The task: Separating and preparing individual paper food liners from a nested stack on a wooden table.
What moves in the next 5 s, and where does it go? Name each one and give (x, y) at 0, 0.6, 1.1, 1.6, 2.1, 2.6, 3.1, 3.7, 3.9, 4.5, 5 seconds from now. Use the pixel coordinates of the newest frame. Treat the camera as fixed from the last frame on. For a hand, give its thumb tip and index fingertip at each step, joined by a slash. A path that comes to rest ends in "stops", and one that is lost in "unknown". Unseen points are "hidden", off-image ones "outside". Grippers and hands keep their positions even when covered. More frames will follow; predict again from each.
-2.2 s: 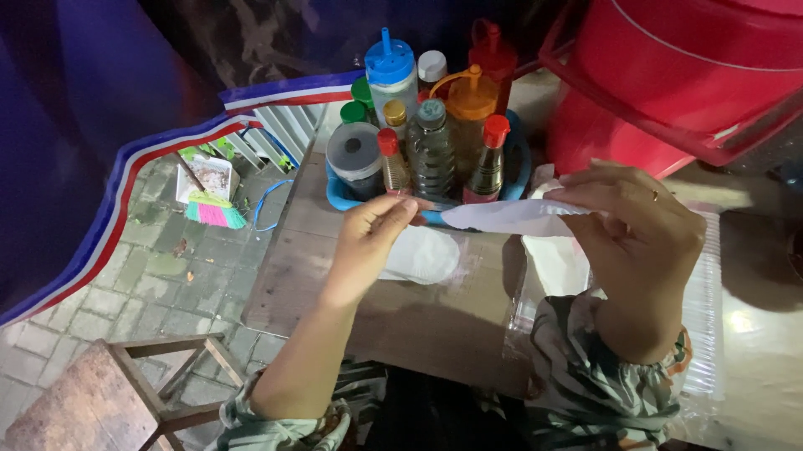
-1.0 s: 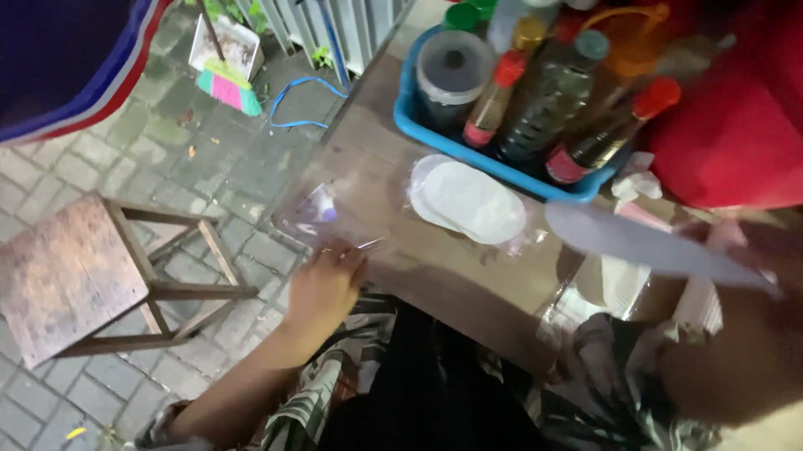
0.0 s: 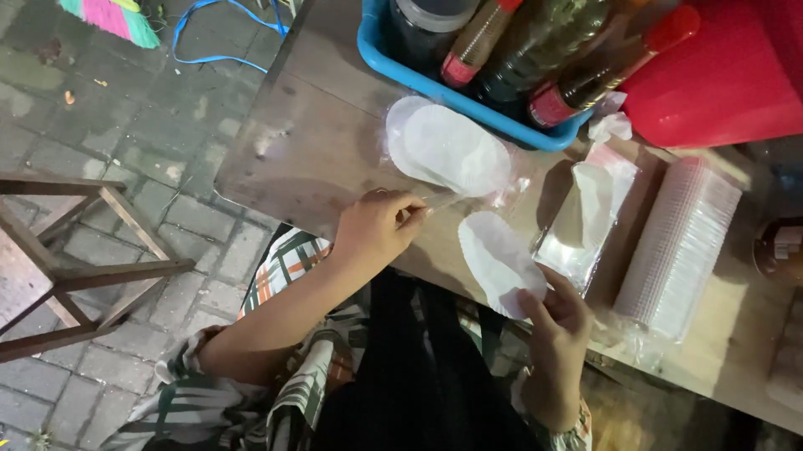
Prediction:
white oval paper liner: (501, 262) (492, 260) (500, 269) (488, 265) (485, 259) (475, 257) (472, 271) (472, 273) (477, 274) (476, 266) (468, 264)
clear plastic sleeve: (389, 198) (408, 204) (415, 208) (422, 212) (420, 212) (408, 207) (431, 221) (437, 223) (453, 232) (457, 228) (450, 227)
left hand: (425, 212)/(421, 218) (436, 223)/(438, 218) (437, 225)/(445, 217) (437, 230)/(462, 211) (436, 238)/(444, 235) (451, 246)/(447, 252) (455, 256)/(455, 262) (455, 268)/(456, 275) (448, 260)/(446, 263) (457, 270)/(453, 274) (470, 284)/(462, 287)
right hand: (521, 293)/(533, 266) (515, 291)/(524, 259) (519, 302)/(534, 271) (510, 297)/(518, 263) (508, 288)/(518, 250) (499, 282)/(513, 246) (491, 271)/(490, 267) (493, 264)/(487, 272) (502, 265)/(495, 273) (501, 259)/(495, 265) (491, 255)/(487, 263)

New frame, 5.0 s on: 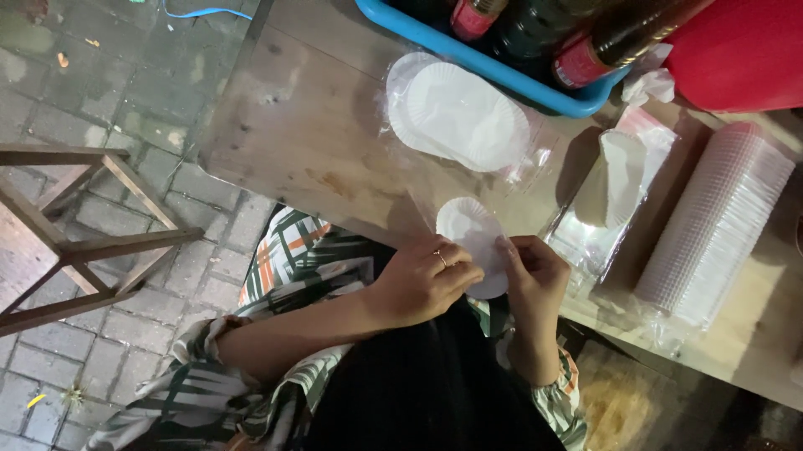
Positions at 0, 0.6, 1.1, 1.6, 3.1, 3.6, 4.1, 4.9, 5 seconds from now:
white oval paper liner: (477, 246) (465, 226) (463, 222) (455, 225) (455, 221) (445, 209) stops
clear plastic sleeve: (458, 207) (449, 197) (438, 198) (424, 203) (442, 200) (434, 193) (437, 199) stops
left hand: (478, 270)/(469, 274) (481, 262)/(479, 252) (469, 253)/(469, 248) (467, 259)/(463, 246) (443, 261)/(420, 251) (447, 223)/(458, 221) (449, 248)/(472, 250) (437, 246)/(449, 264) (438, 243)/(448, 262)
right hand: (502, 236)/(498, 245) (494, 255)/(535, 215) (495, 258)/(543, 213) (480, 255)/(527, 208) (471, 250)/(520, 214) (466, 247)/(514, 214) (465, 242)/(523, 209) (473, 240)/(531, 209) (475, 239)/(535, 209)

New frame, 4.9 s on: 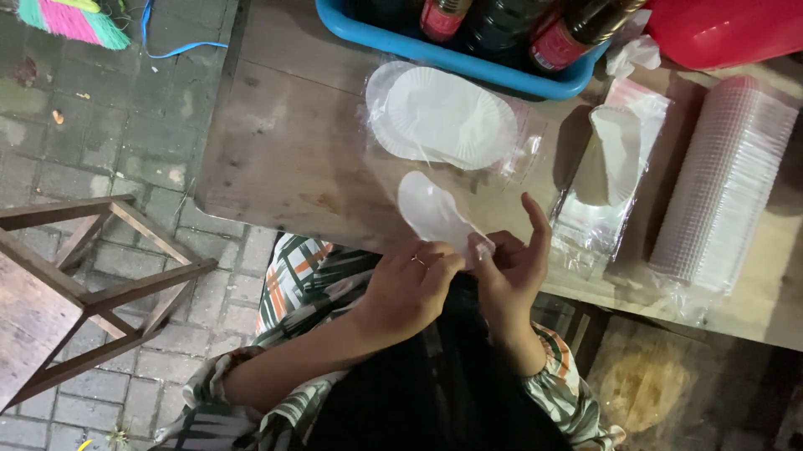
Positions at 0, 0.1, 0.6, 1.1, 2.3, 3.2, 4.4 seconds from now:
white oval paper liner: (440, 219) (443, 216) (421, 221) (403, 221) (398, 212) (382, 228) (418, 276)
clear plastic sleeve: (429, 204) (432, 203) (404, 212) (393, 215) (394, 212) (381, 227) (418, 272)
left hand: (440, 251)/(454, 267) (440, 248)/(453, 265) (456, 263)/(461, 279) (446, 256)/(460, 264) (448, 261)/(455, 272) (457, 268)/(460, 281) (409, 254)/(403, 229)
right hand: (477, 238)/(531, 198) (479, 236)/(535, 197) (465, 236)/(514, 197) (462, 251)/(505, 195) (448, 247)/(468, 216) (439, 254)/(442, 253) (449, 255)/(454, 253)

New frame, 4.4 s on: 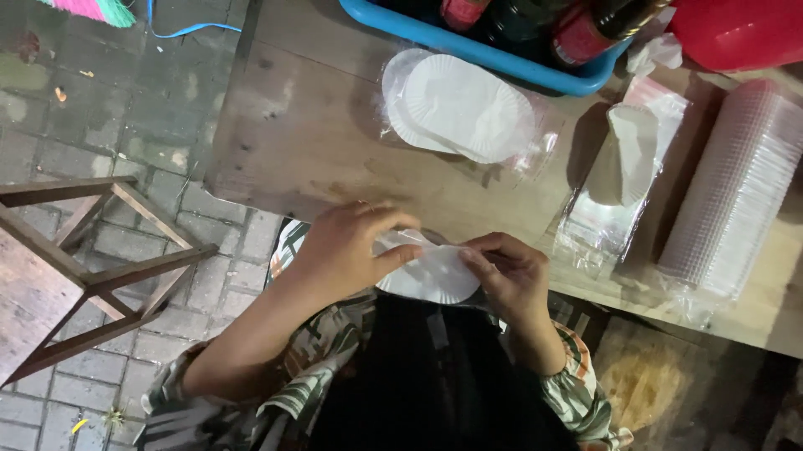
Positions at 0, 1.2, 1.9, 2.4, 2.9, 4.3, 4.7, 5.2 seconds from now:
white oval paper liner: (427, 269) (419, 246) (416, 239) (407, 259) (426, 267) (450, 102) stops
clear plastic sleeve: (427, 266) (424, 245) (419, 241) (411, 260) (431, 267) (464, 106) stops
left hand: (419, 247)/(414, 221) (406, 230)/(402, 215) (393, 236)/(390, 216) (349, 234)/(352, 274) (371, 287)/(357, 223) (498, 133)/(500, 57) (476, 125)/(500, 76) (495, 170)/(500, 118)
right hand: (458, 250)/(462, 248) (455, 242)/(459, 239) (507, 257)/(513, 200) (474, 263)/(511, 210) (504, 233)/(492, 238) (574, 233)/(581, 219) (562, 235)/(565, 226) (557, 237)/(563, 222)

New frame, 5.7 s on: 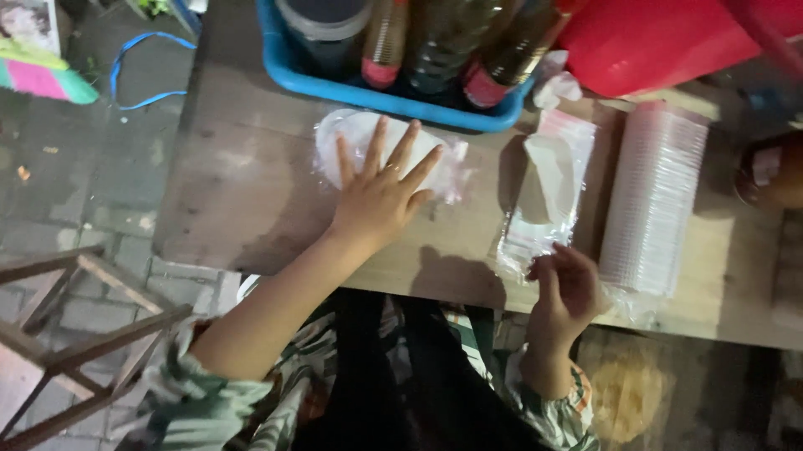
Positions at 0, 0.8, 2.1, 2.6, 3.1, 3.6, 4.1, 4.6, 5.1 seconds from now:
white oval paper liner: (548, 179) (553, 178) (380, 252) (362, 252) (358, 253) (360, 245) (362, 252) (357, 255) (340, 255)
left hand: (429, 191)/(440, 150) (399, 264)/(414, 232) (390, 255)/(390, 227) (379, 255)/(371, 226) (373, 260)/(368, 232) (378, 255)/(379, 232) (379, 258)/(377, 232) (373, 261)/(371, 236) (356, 263)/(355, 237)
right hand: (543, 258)/(556, 245) (545, 205)/(554, 196) (510, 284)/(521, 273) (516, 263)/(526, 246) (527, 265)/(524, 261) (527, 275)/(527, 264) (513, 267)/(527, 257) (519, 260)/(527, 256) (516, 250)/(524, 240)

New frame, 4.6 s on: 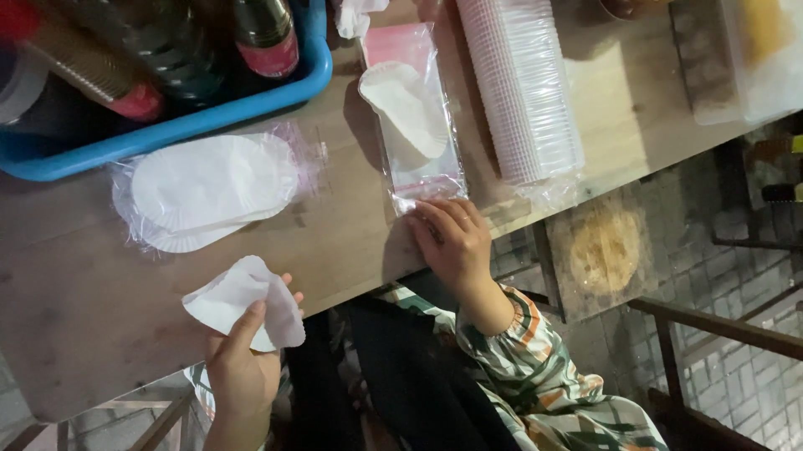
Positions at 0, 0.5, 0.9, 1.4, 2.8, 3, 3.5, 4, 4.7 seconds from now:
white oval paper liner: (245, 303) (228, 312) (229, 313) (233, 315) (430, 282) (431, 283) (431, 298) (458, 341) (195, 348)
clear plastic sleeve: hidden (417, 132) (417, 132) (415, 157) (423, 177) (427, 192) (468, 248) (499, 331) (226, 303)
left hand: (260, 303)/(254, 272) (246, 313)/(238, 282) (245, 315)/(237, 281) (248, 318)/(241, 284) (403, 286)/(416, 271) (402, 285)/(416, 271) (399, 294)/(428, 273) (445, 347)/(462, 311) (197, 349)/(193, 328)
right hand: (414, 212)/(417, 206) (406, 204)/(407, 191) (414, 205)/(409, 190) (435, 220)/(434, 218) (465, 231)/(483, 210) (473, 231)/(495, 211) (501, 242)/(513, 213) (582, 328)/(544, 257) (423, 294)/(435, 288)

